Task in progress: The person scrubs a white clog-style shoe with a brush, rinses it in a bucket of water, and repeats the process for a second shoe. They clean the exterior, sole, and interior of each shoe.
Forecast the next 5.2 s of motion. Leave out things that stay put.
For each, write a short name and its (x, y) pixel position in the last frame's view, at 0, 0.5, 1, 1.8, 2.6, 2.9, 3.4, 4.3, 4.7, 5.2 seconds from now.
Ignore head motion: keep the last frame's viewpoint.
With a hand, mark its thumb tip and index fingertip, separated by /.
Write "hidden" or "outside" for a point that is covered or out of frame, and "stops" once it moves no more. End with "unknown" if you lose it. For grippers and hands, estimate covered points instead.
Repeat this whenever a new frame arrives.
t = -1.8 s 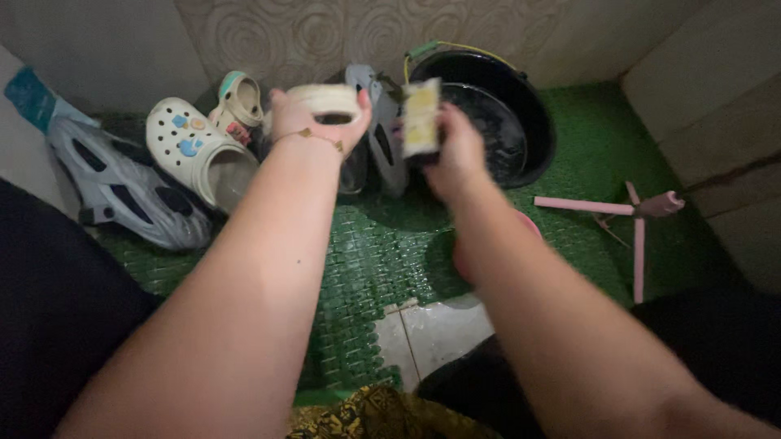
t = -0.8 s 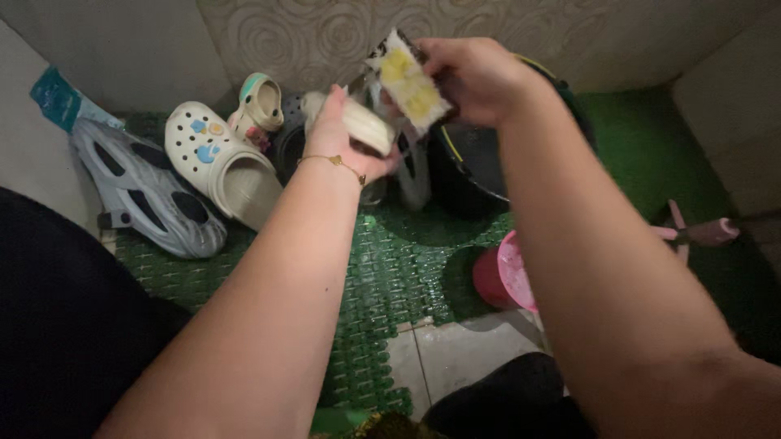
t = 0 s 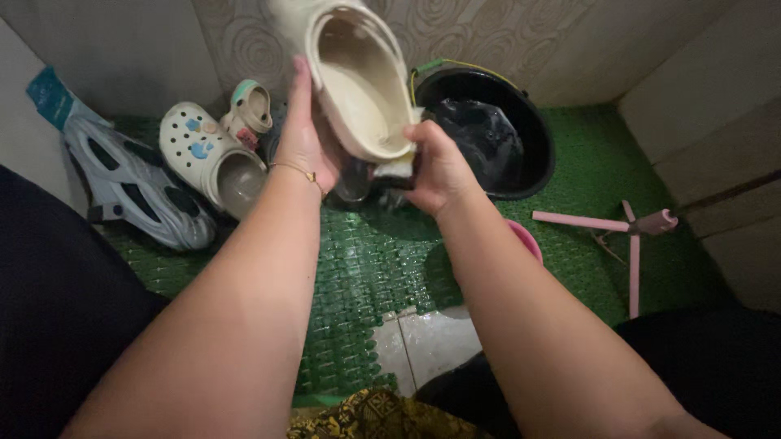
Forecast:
white clog shoe: (348, 71) (342, 72) (340, 52) (372, 41) (358, 63) (372, 59) (431, 58) (383, 72) (386, 75) (371, 73)
dark scrub brush with white and yellow bristles: (398, 165) (371, 91) (363, 100) (386, 124) (466, 132) (468, 123) (446, 135) (395, 170) (401, 165) (402, 162)
left hand: (292, 69)/(346, 70) (305, 61)/(350, 51) (281, 34)/(346, 22) (307, 42)/(375, 32) (288, 40)/(370, 28) (303, 28)/(380, 36) (406, 36)/(414, 14) (339, 47)/(404, 63) (336, 66)/(399, 74) (316, 74)/(378, 69)
right hand: (410, 127)/(382, 119) (374, 86)/(381, 59) (358, 120)/(367, 86) (379, 148)/(390, 116) (484, 112)/(459, 92) (491, 110)/(471, 85) (460, 132)/(455, 101) (397, 179)/(402, 148) (393, 185)/(406, 149) (400, 194)/(403, 153)

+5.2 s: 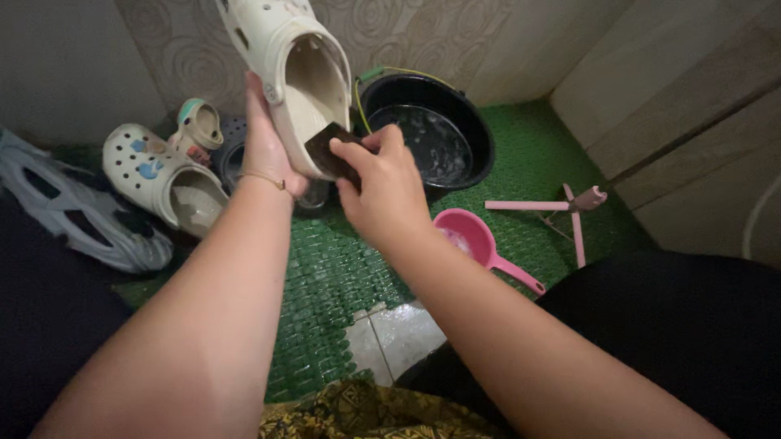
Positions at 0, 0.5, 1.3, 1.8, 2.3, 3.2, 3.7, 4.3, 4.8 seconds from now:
white clog shoe: (299, 76) (297, 71) (319, 81) (333, 116) (388, 134) (375, 111) (366, 127) (375, 127) (373, 128)
dark scrub brush with white and yellow bristles: (336, 154) (352, 130) (359, 119) (357, 140) (400, 135) (403, 105) (392, 122) (400, 119) (394, 125)
left hand: (245, 81)/(307, 72) (234, 62)/(302, 55) (278, 66)/(334, 72) (308, 89)/(348, 108) (378, 113)/(405, 150) (380, 67)/(393, 116) (370, 81)/(388, 110) (374, 86)/(390, 122) (372, 97)/(387, 123)
right hand: (339, 184)/(336, 146) (365, 158)/(364, 115) (361, 122)/(374, 110) (356, 158)/(359, 129) (386, 142)/(408, 126) (367, 115)/(385, 105) (370, 130)/(381, 126) (365, 123)/(377, 116) (364, 132)/(381, 126)

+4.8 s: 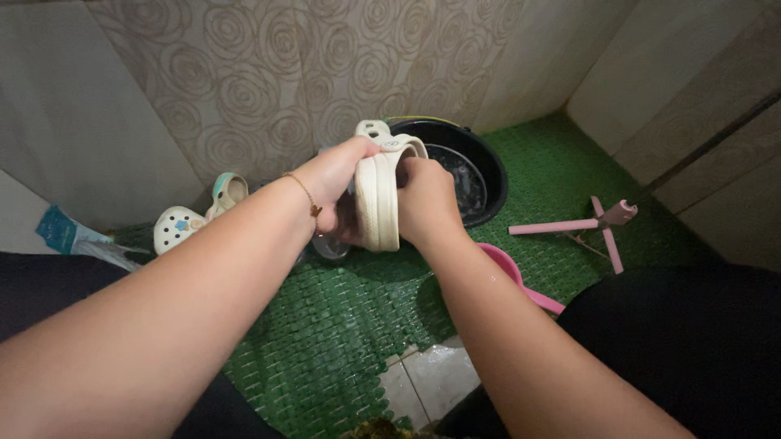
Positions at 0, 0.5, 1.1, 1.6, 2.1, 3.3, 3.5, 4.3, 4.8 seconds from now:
white clog shoe: (383, 180) (352, 165) (355, 166) (363, 176) (369, 186) (345, 158) (365, 182) (361, 173) (354, 173)
dark scrub brush with white and yellow bristles: (403, 174) (372, 174) (379, 169) (387, 175) (392, 171) (365, 171) (387, 178) (383, 167) (376, 173)
left hand: (378, 154)/(396, 174) (354, 131)/(381, 151) (362, 134)/(382, 155) (370, 142)/(390, 160) (375, 136)/(397, 153) (350, 132)/(375, 147) (369, 141)/(388, 161) (367, 138)/(387, 158) (362, 142)/(384, 159)
right hand: (375, 186)/(392, 177) (363, 185)/(375, 170) (370, 190)/(381, 176) (369, 183)/(380, 163) (374, 174)/(382, 157) (368, 189)/(376, 172) (368, 184)/(380, 166) (370, 182)/(380, 166) (373, 189)/(379, 174)

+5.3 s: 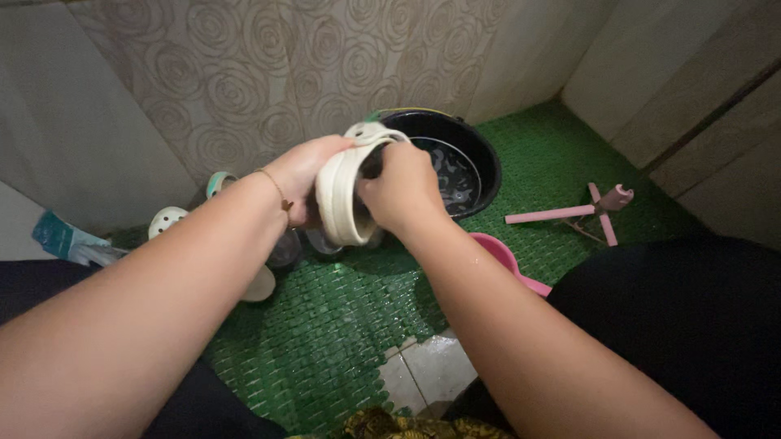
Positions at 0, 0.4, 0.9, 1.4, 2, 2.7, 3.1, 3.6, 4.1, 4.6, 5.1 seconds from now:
white clog shoe: (349, 180) (344, 172) (318, 150) (307, 107) (331, 147) (331, 159) (317, 150) (335, 155) (271, 76) (296, 71) (283, 65)
dark scrub brush with white and yellow bristles: (371, 167) (367, 158) (341, 165) (404, 105) (344, 162) (356, 147) (336, 160) (351, 157) (287, 141) (320, 108) (288, 143)
left hand: (353, 135)/(373, 157) (354, 132)/(379, 153) (310, 117)/(338, 129) (267, 85)/(300, 91) (320, 120)/(350, 133) (340, 131)/(357, 149) (325, 129)/(353, 141) (341, 118)/(357, 137) (224, 36)/(277, 44) (231, 22)/(310, 34) (214, 25)/(278, 21)
right hand: (355, 178)/(370, 162) (357, 175)/(363, 158) (347, 181)/(360, 169) (436, 104)/(439, 89) (353, 182)/(367, 171) (346, 167)/(353, 147) (341, 176)/(343, 157) (351, 171)/(356, 154) (313, 183)/(317, 153) (317, 142)/(329, 68) (296, 191)/(300, 126)

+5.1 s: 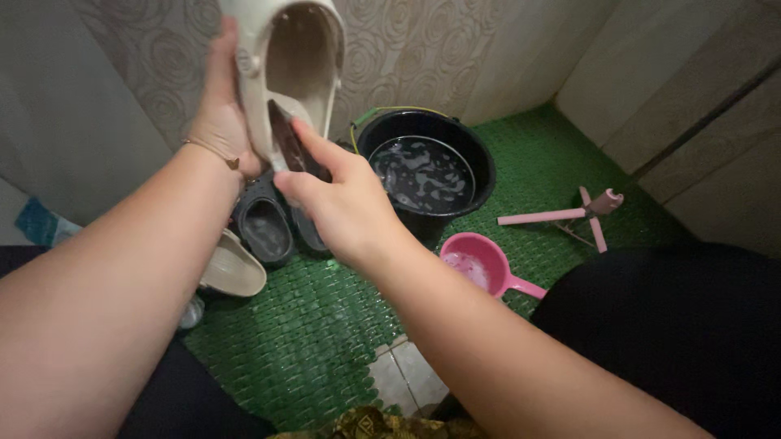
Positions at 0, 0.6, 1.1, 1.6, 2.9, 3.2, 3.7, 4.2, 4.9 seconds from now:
white clog shoe: (288, 67) (280, 68) (293, 65) (299, 55) (319, 71) (310, 75) (324, 74) (303, 76) (295, 63)
dark scrub brush with white and yellow bristles: (290, 144) (319, 135) (335, 91) (308, 131) (320, 139) (331, 149) (327, 136) (341, 105) (298, 130)
left hand: (222, 26)/(284, 23) (205, 22)/(274, 17) (220, 13)/(306, 13) (233, 6)/(286, 2) (249, 31)/(308, 31) (253, 30)/(309, 31) (266, 36)/(320, 42) (237, 30)/(315, 43) (214, 14)/(295, 13)
right hand: (297, 192)/(303, 128) (342, 180)/(308, 124) (343, 135)/(340, 69) (315, 157)/(324, 101) (320, 148)/(324, 111) (320, 175)/(327, 120) (311, 155)/(323, 110) (340, 149)/(326, 83) (302, 152)/(305, 107)

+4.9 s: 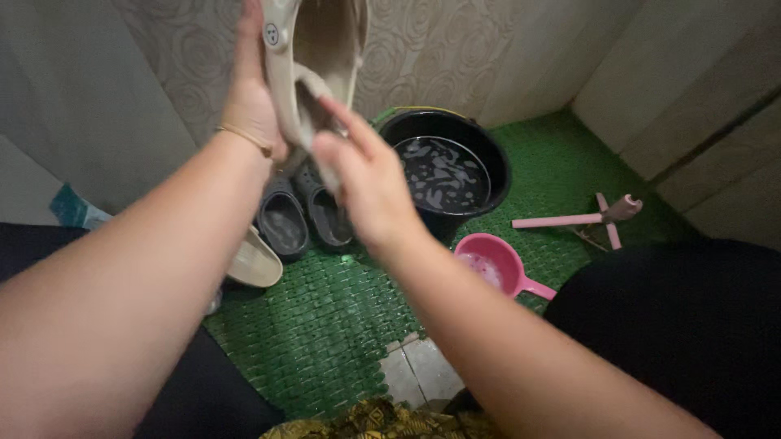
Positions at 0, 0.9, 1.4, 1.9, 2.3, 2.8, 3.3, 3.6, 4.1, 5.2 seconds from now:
white clog shoe: (311, 55) (290, 95) (274, 119) (282, 91) (302, 55) (305, 105) (386, 145) (426, 161) stops
dark scrub brush with white and yellow bristles: (314, 122) (323, 142) (361, 145) (362, 161) (398, 133) (360, 119) (503, 136) (501, 145) (448, 151) (423, 186)
left hand: (237, 3)/(313, 6) (292, 96)/(266, 118) (228, 101)/(292, 119) (228, 74)/(309, 86) (249, 14)/(330, 28) (300, 125)/(319, 125) (373, 114)/(391, 147) (343, 140)/(340, 160) (210, 239)/(186, 252) (230, 263)/(208, 272)
right hand: (318, 143)/(320, 99) (325, 176)/(337, 120) (348, 182)/(366, 124) (356, 196)/(374, 139) (389, 155)/(427, 114) (359, 146)/(378, 93) (497, 137)/(519, 137) (492, 148)/(513, 150) (427, 161)/(444, 153) (423, 199)/(430, 185)

